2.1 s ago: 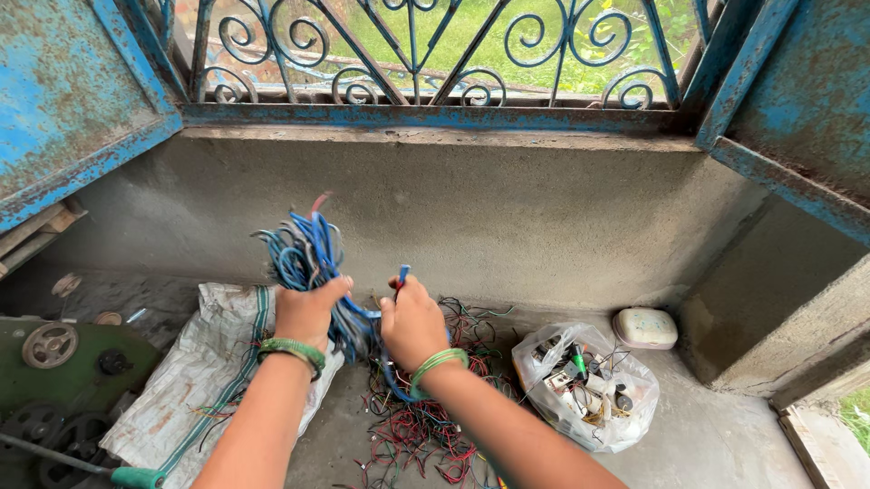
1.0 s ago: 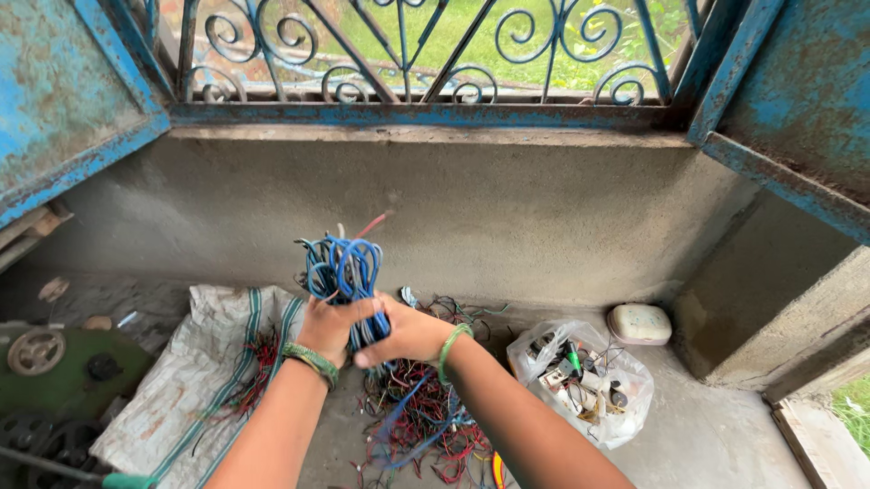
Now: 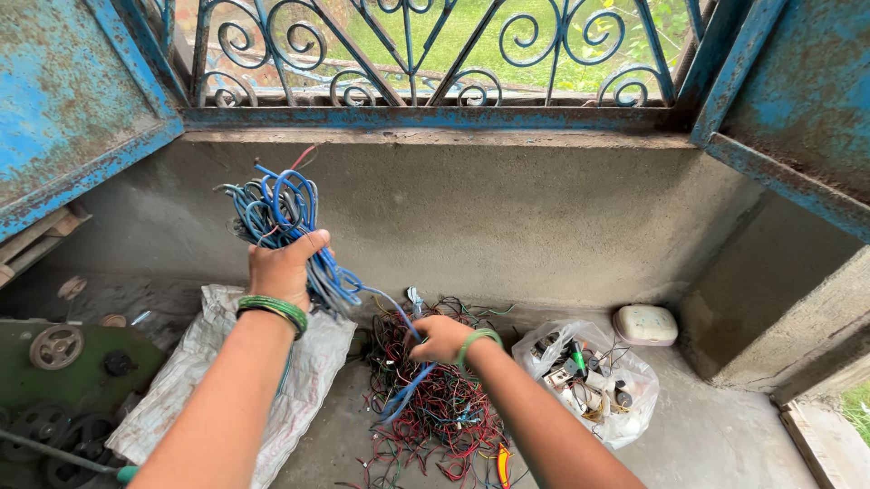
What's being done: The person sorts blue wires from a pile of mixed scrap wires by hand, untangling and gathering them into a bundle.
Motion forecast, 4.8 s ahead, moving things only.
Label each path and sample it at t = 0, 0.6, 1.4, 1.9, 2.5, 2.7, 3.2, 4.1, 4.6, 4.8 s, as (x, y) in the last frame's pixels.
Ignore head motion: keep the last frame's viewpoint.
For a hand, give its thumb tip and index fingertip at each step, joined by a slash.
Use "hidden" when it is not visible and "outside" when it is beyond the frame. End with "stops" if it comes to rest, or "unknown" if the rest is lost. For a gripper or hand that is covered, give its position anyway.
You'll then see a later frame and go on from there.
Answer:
bundle of blue wires: (290, 238) (208, 248) (336, 283) (364, 291) (354, 318) (367, 323) (369, 327) (389, 337) (383, 302) (392, 301)
left hand: (321, 236)/(311, 231) (230, 238)/(214, 233) (352, 272)/(349, 270) (386, 280)/(385, 279) (371, 313)/(371, 307) (383, 321)/(382, 317) (377, 316)/(386, 310) (409, 353)/(412, 332) (409, 310)/(406, 291) (418, 309)/(414, 274)
right hand: (410, 368)/(409, 343) (502, 306)/(527, 303) (424, 295)/(421, 288) (384, 295)/(387, 278) (380, 364)/(368, 304) (399, 317)/(378, 289) (387, 311)/(396, 277) (425, 279)/(417, 275) (407, 283)/(396, 289) (436, 257)/(410, 269)

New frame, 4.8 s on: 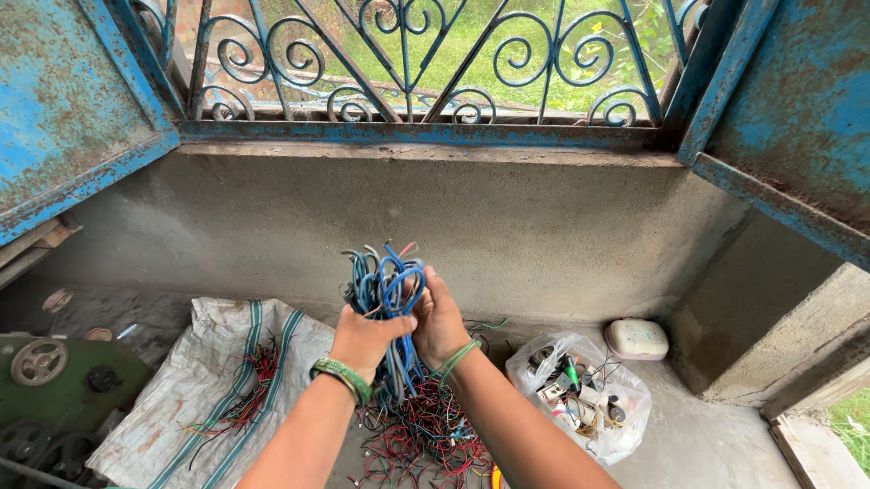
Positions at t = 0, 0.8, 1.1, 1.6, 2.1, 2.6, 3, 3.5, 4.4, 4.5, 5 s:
bundle of blue wires: (386, 315) (400, 309) (375, 300) (319, 293) (372, 312) (374, 332) (391, 342) (403, 347) (405, 353) (403, 353) (398, 349)
left hand: (413, 324)/(409, 287) (424, 316)/(418, 286) (401, 307)/(393, 270) (342, 285)/(318, 245) (384, 301)/(385, 290) (397, 337)/(393, 306) (405, 347)/(405, 335) (421, 367)/(409, 343) (401, 387)/(430, 354) (412, 388)/(429, 359) (424, 372)/(429, 350)
right hand: (431, 270)/(404, 282) (438, 262)/(402, 265) (434, 250)/(399, 269) (410, 290)/(419, 278) (376, 305)/(369, 286) (380, 312)/(366, 297) (389, 298)/(386, 294) (390, 310)/(404, 298) (402, 300)/(416, 292) (402, 299)/(415, 291) (391, 314)/(408, 300)

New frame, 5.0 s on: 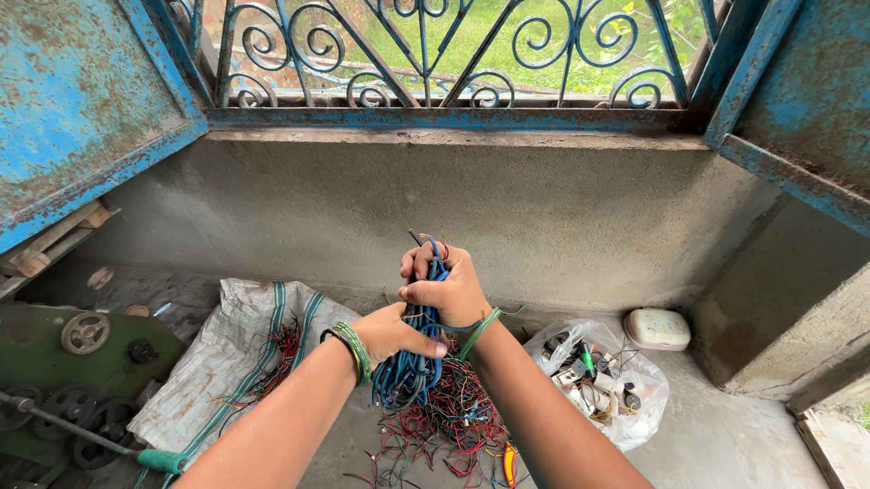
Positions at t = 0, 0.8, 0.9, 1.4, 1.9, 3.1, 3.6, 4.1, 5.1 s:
bundle of blue wires: (415, 329) (426, 304) (428, 304) (439, 340) (434, 319) (417, 329) (422, 317) (407, 323) (372, 345)
left hand: (439, 352)/(445, 332) (437, 326)/(423, 319) (436, 324)/(424, 317) (450, 349)/(461, 333) (457, 341)/(449, 334) (436, 347)/(431, 339) (443, 341)/(430, 337) (428, 345)/(433, 330) (385, 350)/(382, 353)
right hand: (408, 294)/(425, 280) (414, 286)/(425, 279) (418, 280)/(427, 274) (463, 271)/(417, 228) (416, 279)/(416, 236) (404, 293)/(426, 238) (409, 291)/(424, 242) (396, 292)/(404, 235) (445, 346)/(450, 344)

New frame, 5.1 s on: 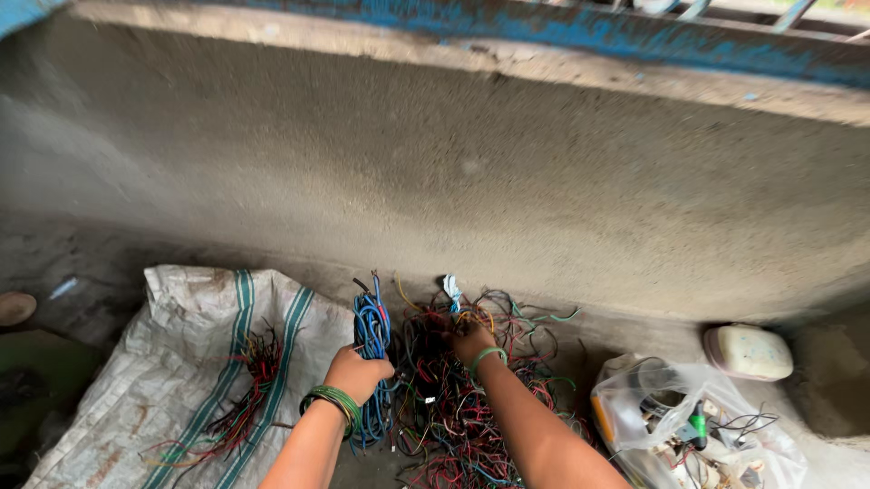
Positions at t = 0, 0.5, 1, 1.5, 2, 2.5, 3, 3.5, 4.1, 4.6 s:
bundle of blue wires: (371, 360) (380, 380) (399, 386) (384, 397) (381, 414) (380, 425) (396, 426) (413, 418) (422, 407) (459, 388)
short black cable piece: hidden hidden hidden hidden hidden hidden (482, 346) (518, 350) (549, 317) (526, 354)
left hand: (388, 369)/(384, 370) (395, 386)/(391, 379) (413, 394)/(408, 390) (399, 405)/(392, 402) (396, 421)/(390, 416) (392, 438)/(389, 430) (408, 444)/(405, 435) (424, 440)/(420, 422) (439, 419)/(436, 409) (483, 392)/(478, 362)
right hand: (449, 339)/(453, 334) (489, 320)/(482, 313) (511, 359)/(511, 357) (440, 376)/(444, 357) (453, 365)/(446, 357) (435, 364)/(455, 337) (480, 356)/(468, 341) (508, 355)/(491, 343) (550, 322)/(536, 305) (518, 356)/(506, 336)

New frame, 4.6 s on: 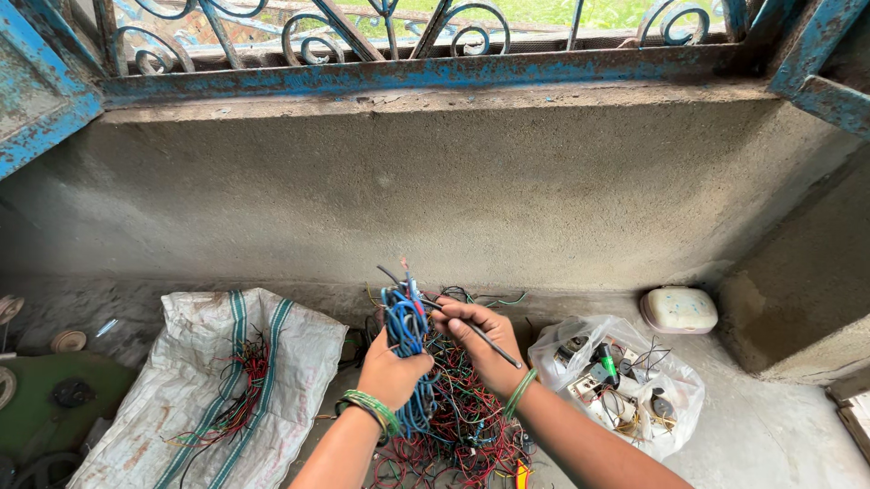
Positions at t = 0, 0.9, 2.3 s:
bundle of blue wires: (409, 356) (391, 342) (442, 381)
short black cable piece: (462, 321) (424, 400) hidden
left hand: (429, 357)/(424, 333) (399, 349)/(383, 330) (451, 406)/(444, 389)
right hand: (455, 322)/(444, 308) (418, 407)/(421, 384) (455, 368)/(443, 376)

